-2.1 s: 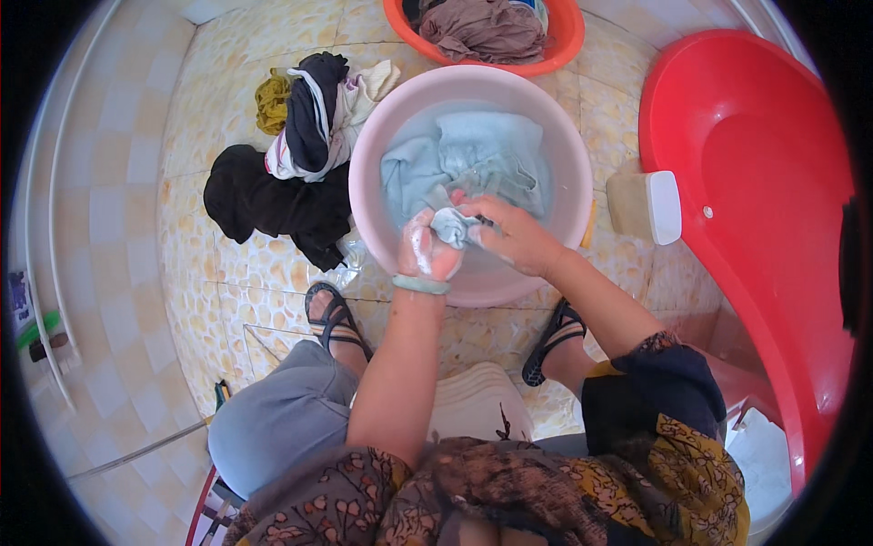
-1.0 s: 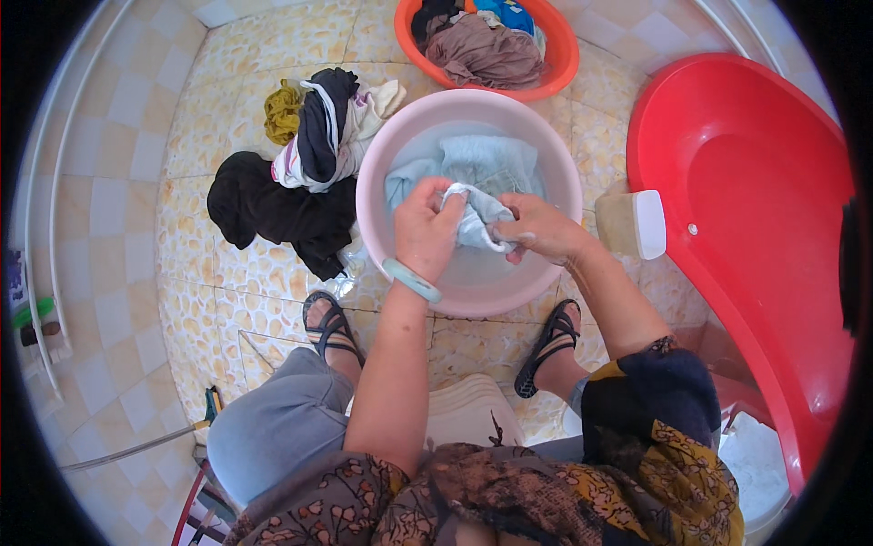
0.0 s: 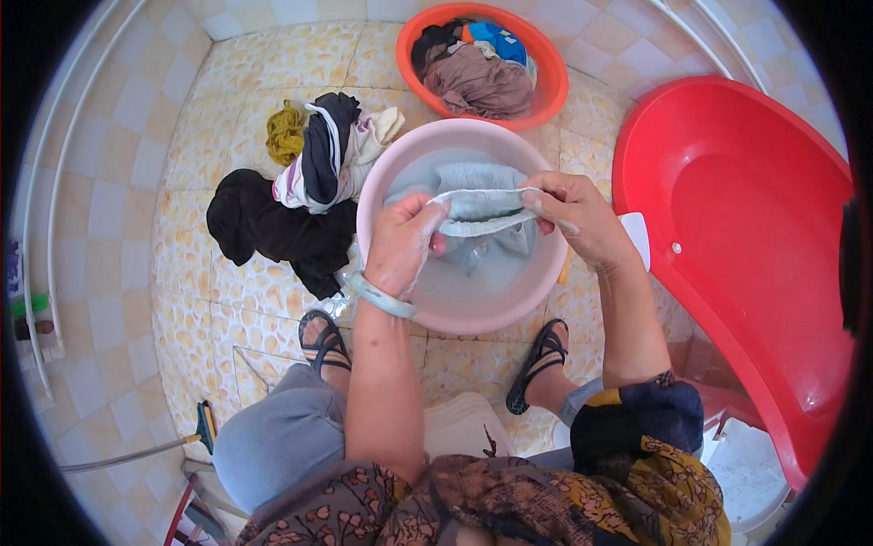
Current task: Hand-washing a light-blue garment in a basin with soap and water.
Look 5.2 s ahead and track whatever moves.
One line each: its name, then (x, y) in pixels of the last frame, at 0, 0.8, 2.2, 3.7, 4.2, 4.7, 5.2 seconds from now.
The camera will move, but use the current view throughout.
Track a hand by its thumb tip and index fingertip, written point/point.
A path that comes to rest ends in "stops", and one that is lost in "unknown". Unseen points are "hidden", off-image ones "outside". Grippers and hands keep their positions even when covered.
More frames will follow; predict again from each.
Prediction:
light-blue garment: (480, 207) (464, 206) (460, 220) (457, 205) (462, 208) (462, 212) (463, 216)
left hand: (447, 204)/(452, 211) (438, 224)/(464, 226) (471, 240)/(487, 235) (462, 255)/(475, 236) (469, 248)/(482, 240) (461, 243)/(485, 240) (416, 245)/(444, 238)
right hand: (528, 200)/(523, 204) (437, 249)/(448, 249) (498, 228)/(485, 232) (457, 263)/(445, 235) (479, 233)/(474, 214) (480, 258)/(479, 236) (462, 346)/(455, 331)

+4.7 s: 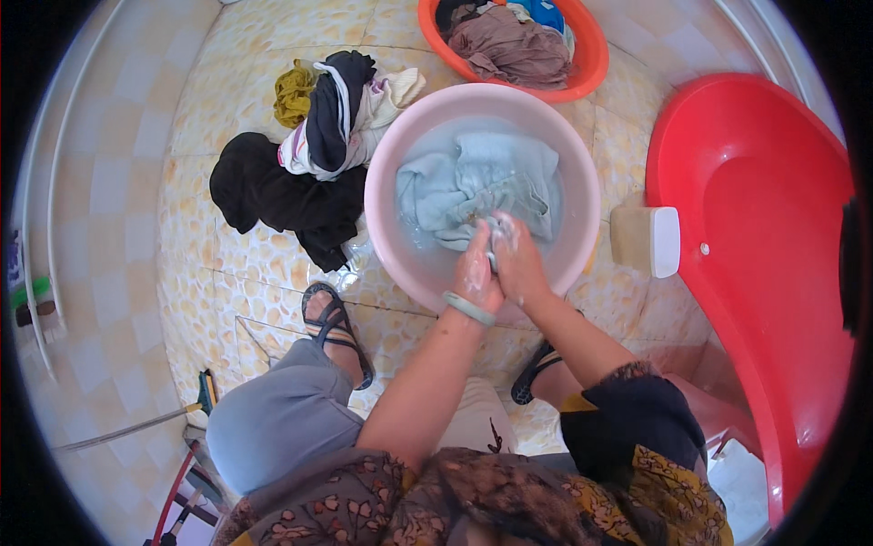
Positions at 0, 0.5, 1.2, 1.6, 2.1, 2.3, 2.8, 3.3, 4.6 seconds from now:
left hand: (476, 221)/(503, 220) (426, 219)/(458, 214) (464, 220)/(494, 224) (448, 225)/(474, 229) (431, 205)/(441, 209) (437, 222)/(440, 223) (460, 217)/(447, 199) (460, 184)/(465, 167) (425, 210)/(412, 152)
right hand: (496, 239)/(497, 215) (468, 340)/(462, 323) (461, 250)/(468, 242) (448, 245)/(449, 237) (584, 180)/(574, 180) (578, 181)/(576, 173) (591, 132)/(577, 129) (503, 87)/(480, 90) (541, 194)/(525, 190)

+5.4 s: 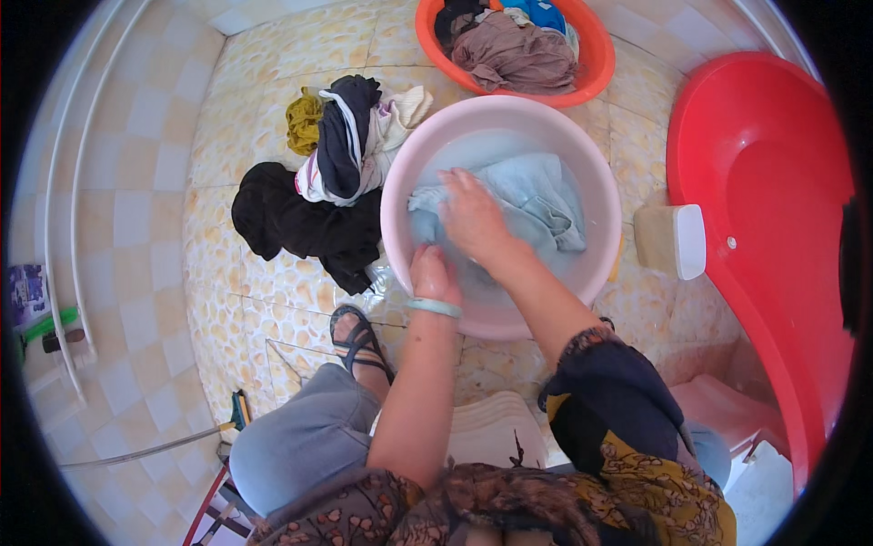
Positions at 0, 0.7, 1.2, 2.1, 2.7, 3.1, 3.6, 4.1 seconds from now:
light-blue garment: (511, 207) (501, 219) (512, 210) (510, 202) (518, 198) (498, 206) (499, 190) (490, 220)
left hand: (435, 246)/(424, 239) (457, 249)/(454, 250) (491, 234)/(481, 228) (459, 211)/(478, 216) (449, 215)/(466, 218) (433, 235)/(446, 226) (429, 164)/(457, 165) (458, 187)/(448, 194)
right hand: (455, 202)/(449, 177) (543, 221)/(535, 208) (551, 195)/(536, 190) (473, 234)/(480, 238) (446, 227)/(450, 224) (425, 249)/(422, 234) (484, 185)/(474, 187) (471, 166)/(483, 165)

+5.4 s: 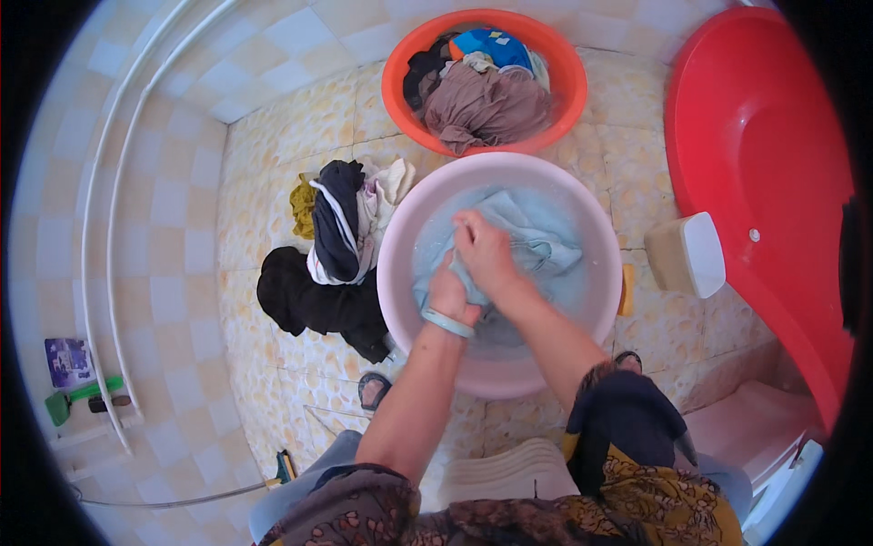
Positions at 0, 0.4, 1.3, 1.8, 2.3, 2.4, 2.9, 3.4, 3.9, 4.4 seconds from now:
light-blue garment: (516, 246) (513, 244) (503, 233) (516, 253) (504, 251) (512, 250) (495, 247) (491, 270) (496, 248) (486, 247)
left hand: (461, 242)/(475, 245) (433, 234)/(450, 229) (428, 233)/(447, 231) (434, 247)/(443, 258) (428, 274)/(441, 276) (440, 262)/(454, 259) (444, 314)/(436, 299) (445, 321)/(446, 314) (440, 270)/(448, 246) (455, 274)/(455, 254)
right hand: (447, 242)/(449, 236) (450, 208)/(453, 208) (458, 242)/(460, 249) (433, 275)/(444, 278) (428, 274)/(430, 268) (449, 245)/(453, 241) (473, 284)/(465, 261) (481, 248)/(475, 242) (478, 259)/(460, 260) (507, 239)/(494, 240)

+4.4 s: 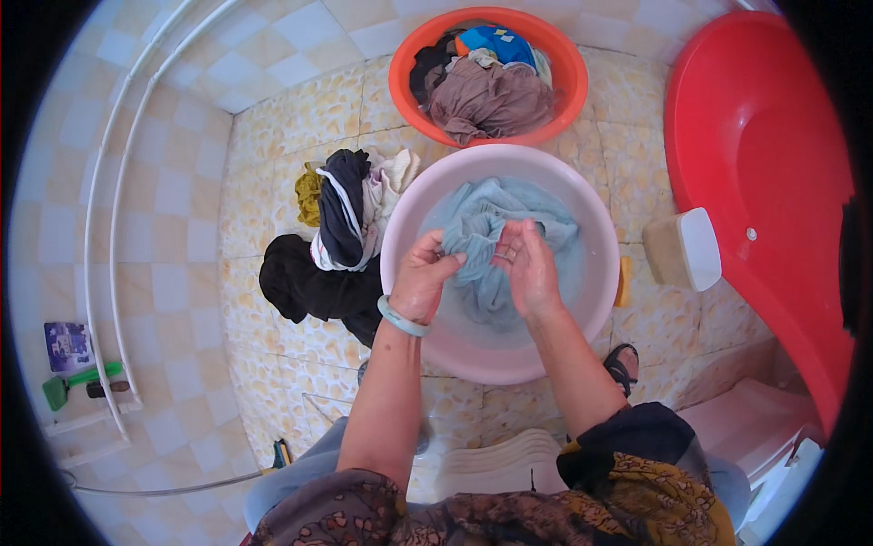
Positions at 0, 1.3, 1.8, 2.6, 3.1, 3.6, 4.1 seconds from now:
light-blue garment: (491, 232) (494, 236) (506, 239) (505, 233) (533, 233) (527, 228) (525, 231)
yellow soap bar: (623, 281) (623, 281) (620, 281) (615, 224) (473, 207) (470, 197) (477, 216)
left hand: (461, 257)/(462, 238) (443, 236)/(473, 226) (456, 234)/(481, 217) (456, 228)/(473, 207) (477, 243)/(492, 225) (468, 244)/(479, 228) (477, 250)/(481, 233)
right hand: (512, 226)/(499, 226) (514, 254)/(510, 239) (621, 268)/(635, 261) (643, 226)/(617, 191) (464, 212)/(481, 174) (449, 206)/(466, 177) (454, 230)/(468, 202)

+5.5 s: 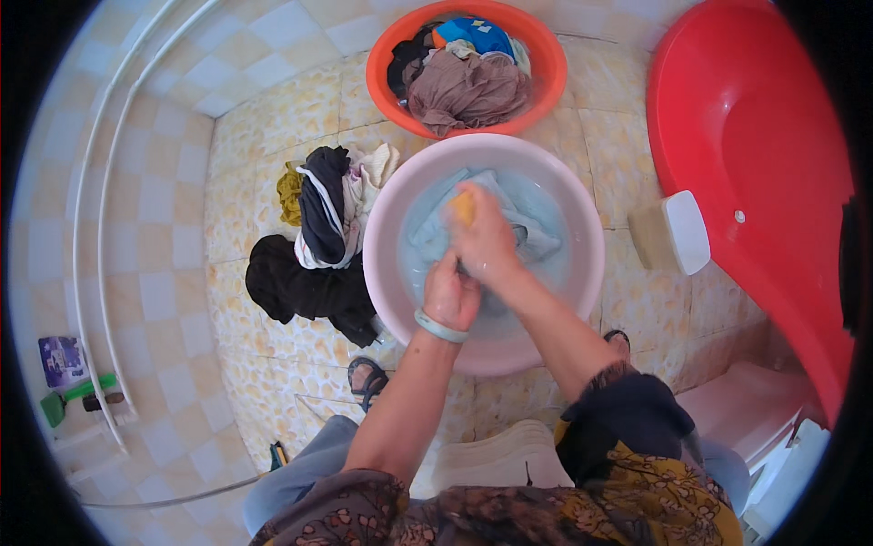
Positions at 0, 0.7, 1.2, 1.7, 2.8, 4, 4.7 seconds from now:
light-blue garment: (507, 222) (468, 228) (455, 233) (457, 235) (460, 234) (482, 227) (461, 232)
yellow soap bar: (464, 209) (484, 187) (493, 248) (489, 253) (505, 259) (420, 281) (500, 233)
left hand: (457, 245)/(468, 232) (443, 247)/(458, 227) (430, 237)/(456, 221) (445, 239)/(465, 232) (445, 234)/(462, 241) (407, 255)/(436, 234) (424, 238)/(450, 220)
right hand: (444, 221)/(457, 193) (468, 191)/(481, 174) (465, 234)/(463, 208) (453, 232)/(453, 215) (479, 230)/(477, 223) (419, 289)/(405, 259) (498, 204)/(479, 205)

